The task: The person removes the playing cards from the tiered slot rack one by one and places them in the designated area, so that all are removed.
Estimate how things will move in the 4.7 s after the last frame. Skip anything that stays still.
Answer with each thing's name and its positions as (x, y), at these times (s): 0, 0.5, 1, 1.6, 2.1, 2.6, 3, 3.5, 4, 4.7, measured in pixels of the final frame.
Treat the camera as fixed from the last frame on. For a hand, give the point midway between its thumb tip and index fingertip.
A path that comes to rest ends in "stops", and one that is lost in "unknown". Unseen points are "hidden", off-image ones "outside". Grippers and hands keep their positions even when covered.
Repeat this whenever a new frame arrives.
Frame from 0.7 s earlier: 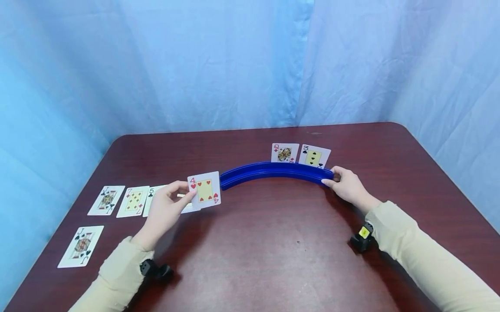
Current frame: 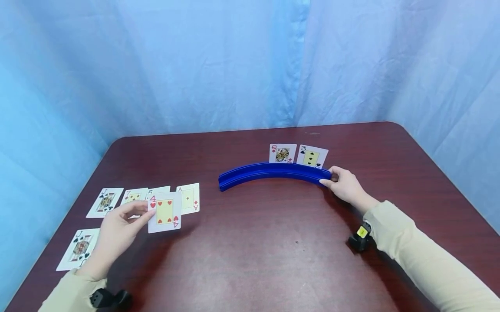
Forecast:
four of hearts playing card: (165, 211) (133, 227) (117, 237) (115, 240) (116, 241) stops
left hand: (160, 207) (128, 221) (114, 230) (112, 231) (113, 231) (115, 233) (114, 236) (113, 236) (112, 235) (118, 222)

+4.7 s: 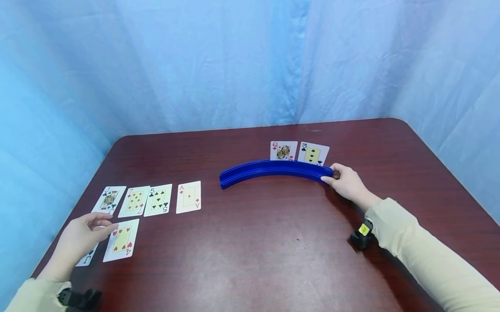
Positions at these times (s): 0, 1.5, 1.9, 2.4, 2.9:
left hand: (121, 220) (204, 170) (224, 160) (251, 154) unknown

